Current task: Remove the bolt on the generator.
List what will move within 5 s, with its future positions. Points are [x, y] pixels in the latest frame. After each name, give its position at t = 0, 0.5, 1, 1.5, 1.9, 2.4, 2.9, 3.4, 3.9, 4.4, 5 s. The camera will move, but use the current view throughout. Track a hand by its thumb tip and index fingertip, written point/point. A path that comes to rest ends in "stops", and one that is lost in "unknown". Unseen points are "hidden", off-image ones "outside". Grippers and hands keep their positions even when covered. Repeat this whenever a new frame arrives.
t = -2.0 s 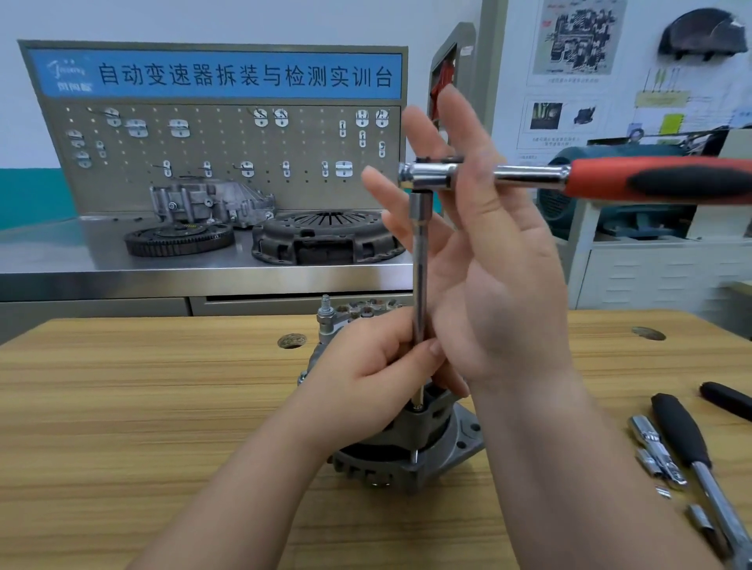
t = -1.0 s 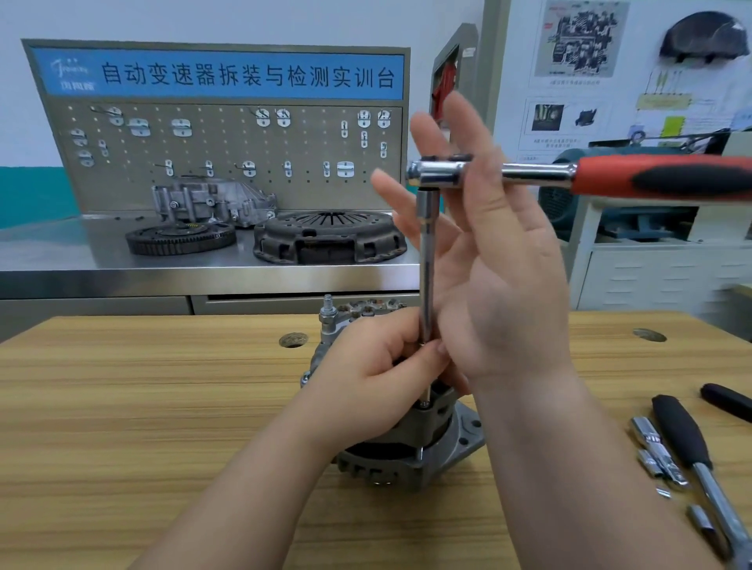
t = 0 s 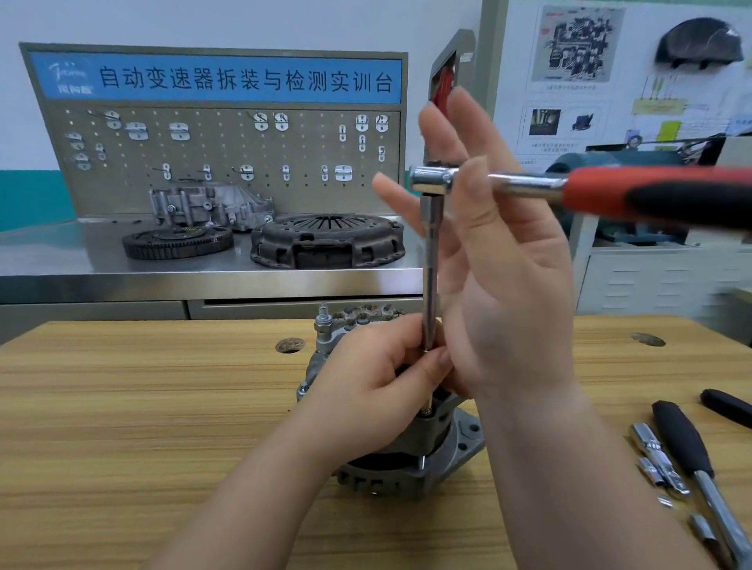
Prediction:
red-handled ratchet wrench with extension and socket: [519, 185] [526, 178] [526, 178] [531, 178] [514, 189] [523, 184] [522, 180] [518, 183] [521, 176] [508, 180] [535, 175]
right hand: [457, 162]/[442, 110] [471, 164]/[443, 125] [467, 160]/[443, 124] [475, 160]/[447, 118] [427, 159]/[417, 103] [449, 166]/[446, 111] [454, 164]/[448, 110] [445, 169]/[451, 103] [451, 166]/[445, 114] [442, 173]/[446, 115] [487, 153]/[449, 135]

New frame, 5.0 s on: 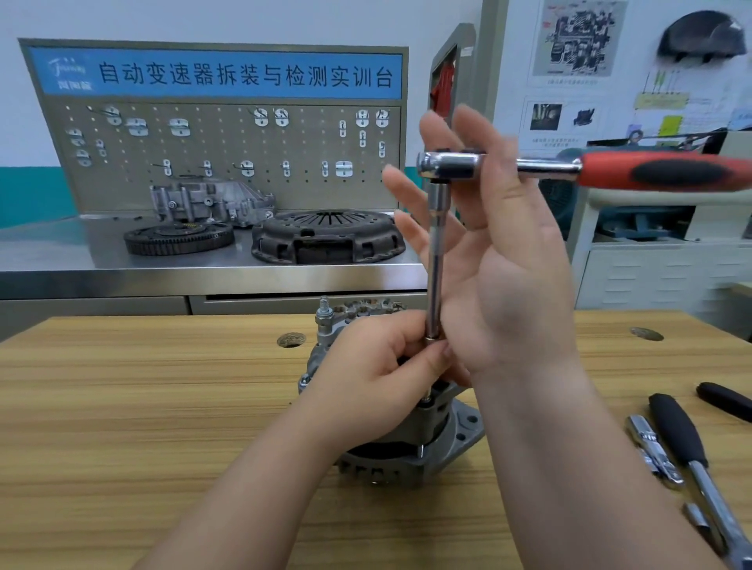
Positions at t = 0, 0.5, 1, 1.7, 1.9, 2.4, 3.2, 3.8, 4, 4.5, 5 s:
red-handled ratchet wrench with extension and socket: [531, 168] [527, 166] [526, 167] [515, 163] [514, 170] [517, 166] [519, 167] [524, 163] [518, 159] [519, 154] [524, 161]
left hand: [452, 338]/[466, 353] [456, 335]/[466, 349] [453, 334]/[463, 350] [441, 334]/[457, 340] [448, 339]/[465, 343] [454, 331]/[467, 346] [449, 330]/[463, 340] [455, 330]/[465, 343] [446, 330]/[460, 340] [451, 327]/[472, 351] [449, 329]/[465, 351]
right hand: [484, 147]/[447, 129] [476, 147]/[445, 112] [488, 149]/[441, 124] [476, 149]/[439, 120] [454, 146]/[447, 113] [458, 153]/[443, 110] [455, 151]/[444, 110] [482, 145]/[436, 125] [473, 138]/[446, 108] [476, 132]/[438, 112] [464, 144]/[449, 106]

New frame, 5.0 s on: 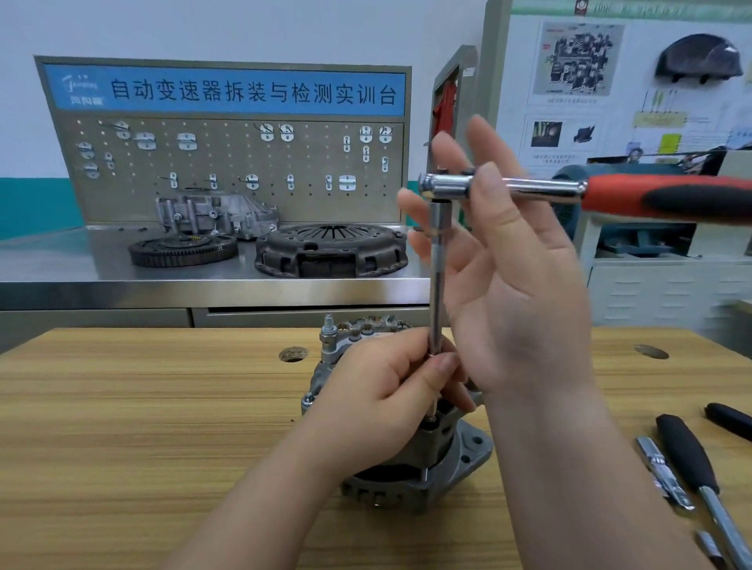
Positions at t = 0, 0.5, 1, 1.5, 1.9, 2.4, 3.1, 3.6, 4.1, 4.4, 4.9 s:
left hand: [454, 350]/[470, 373] [451, 351]/[466, 364] [455, 349]/[472, 362] [455, 351]/[470, 370] [455, 352]/[469, 368] [458, 354]/[475, 380] [463, 363]/[472, 379] [469, 356]/[473, 371] [463, 351]/[480, 364] [454, 350]/[474, 360] [454, 347]/[476, 357]
right hand: [470, 171]/[455, 135] [456, 175]/[446, 134] [461, 180]/[451, 133] [461, 178]/[450, 144] [490, 170]/[446, 149] [472, 169]/[442, 135] [478, 171]/[442, 149] [487, 169]/[446, 144] [493, 170]/[442, 154] [453, 182]/[445, 145] [461, 182]/[454, 149]

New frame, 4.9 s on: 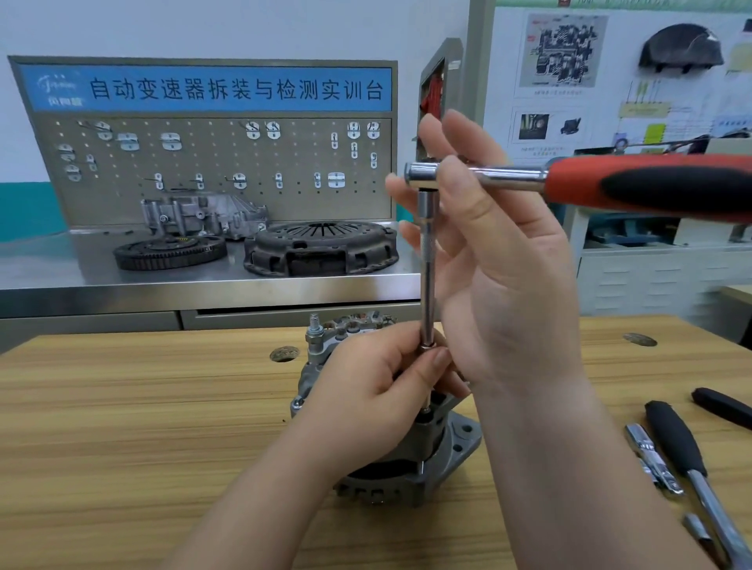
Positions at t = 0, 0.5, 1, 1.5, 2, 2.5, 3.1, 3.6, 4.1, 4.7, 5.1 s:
red-handled ratchet wrench with extension and socket: [503, 177] [510, 176] [508, 177] [505, 177] [512, 176] [513, 178] [515, 173] [506, 173] [512, 175] [404, 120] [315, 85]
long steel bolt: [421, 467] [421, 467] [421, 467] [421, 467] [421, 467] [421, 467] [421, 467] [421, 467] [421, 467] [421, 467] [431, 419]
left hand: [441, 341]/[464, 350] [444, 351]/[459, 366] [447, 348]/[469, 367] [448, 349]/[468, 369] [449, 351]/[467, 375] [455, 348]/[465, 362] [455, 344]/[467, 361] [453, 345]/[463, 363] [450, 342]/[464, 349] [396, 299]/[413, 331] [355, 273]/[376, 310]
right hand: [440, 172]/[431, 139] [447, 170]/[441, 130] [441, 170]/[435, 131] [444, 168]/[436, 123] [449, 161]/[432, 127] [451, 165]/[443, 130] [473, 149]/[423, 130] [473, 156]/[406, 143] [480, 154]/[427, 139] [463, 224]/[413, 267] [412, 412]/[441, 410]

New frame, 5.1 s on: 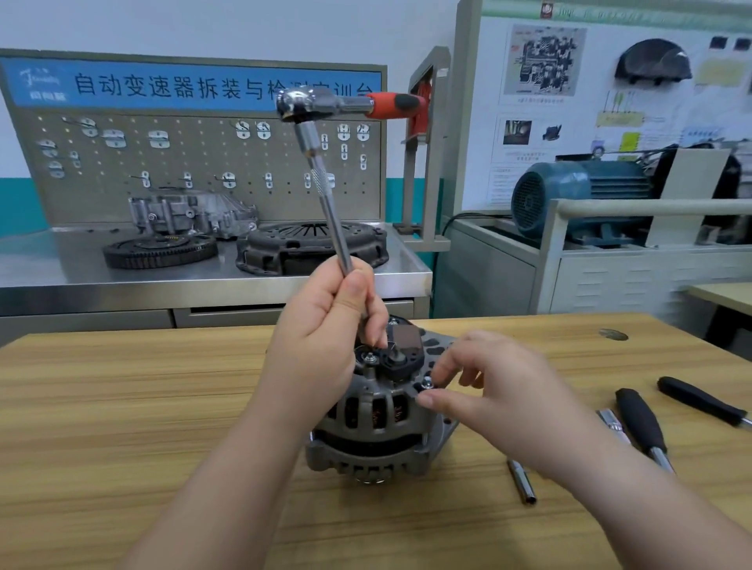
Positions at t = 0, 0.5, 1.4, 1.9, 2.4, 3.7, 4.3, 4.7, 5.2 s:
red-handled ratchet wrench with extension and socket: [329, 106] [335, 113] [365, 134] [344, 127] [304, 126] [461, 197] [470, 215] stops
gray metal generator: [376, 405] [376, 405] [376, 405] [376, 405] [392, 413] [387, 426] stops
long steel bolt: [427, 400] [425, 387] [495, 471] stops
left hand: [360, 270]/[379, 303] [364, 275]/[380, 305] [382, 292]/[399, 325] [364, 285]/[380, 317] [371, 288]/[383, 312] [430, 335]/[436, 321] [415, 355]/[409, 352] [410, 352]/[413, 341] [420, 357]/[419, 342]
right hand: [408, 396]/[435, 393] [412, 360]/[428, 370] [476, 432]/[493, 432] [479, 338]/[453, 313] [459, 430]/[431, 382] [434, 185]/[391, 186] [436, 184]/[388, 189] [408, 196]/[397, 210] [440, 181]/[399, 198]

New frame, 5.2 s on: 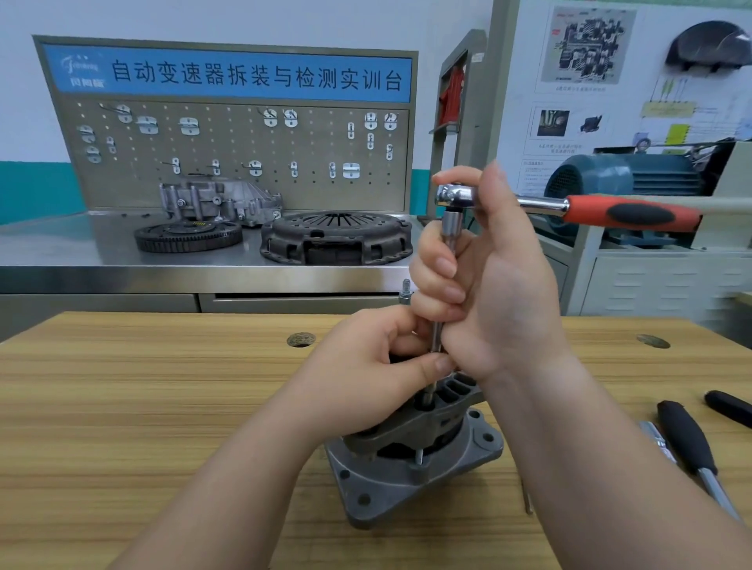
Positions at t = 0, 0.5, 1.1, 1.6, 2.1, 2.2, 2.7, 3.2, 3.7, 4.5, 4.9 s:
red-handled ratchet wrench with extension and socket: [525, 205] [513, 204] [477, 198] [530, 203] [534, 197] [533, 200] [524, 196] [533, 200] [533, 204] [539, 200] [536, 205]
left hand: [454, 357]/[451, 341] [447, 357]/[460, 354] [465, 352]/[469, 364] [464, 352]/[473, 368] [466, 348]/[481, 368] [464, 348]/[475, 364] [457, 348]/[471, 369] [462, 346]/[472, 361] [461, 348]/[471, 360] [463, 341]/[472, 359] [463, 349]/[468, 365]
right hand: [489, 164]/[442, 182] [465, 179]/[419, 197] [475, 167]/[416, 198] [489, 168]/[440, 171] [502, 172]/[439, 170] [490, 172]/[458, 155] [496, 176]/[434, 159] [509, 179]/[440, 157] [466, 180]/[466, 141] [485, 176]/[466, 130] [474, 188]/[473, 137]

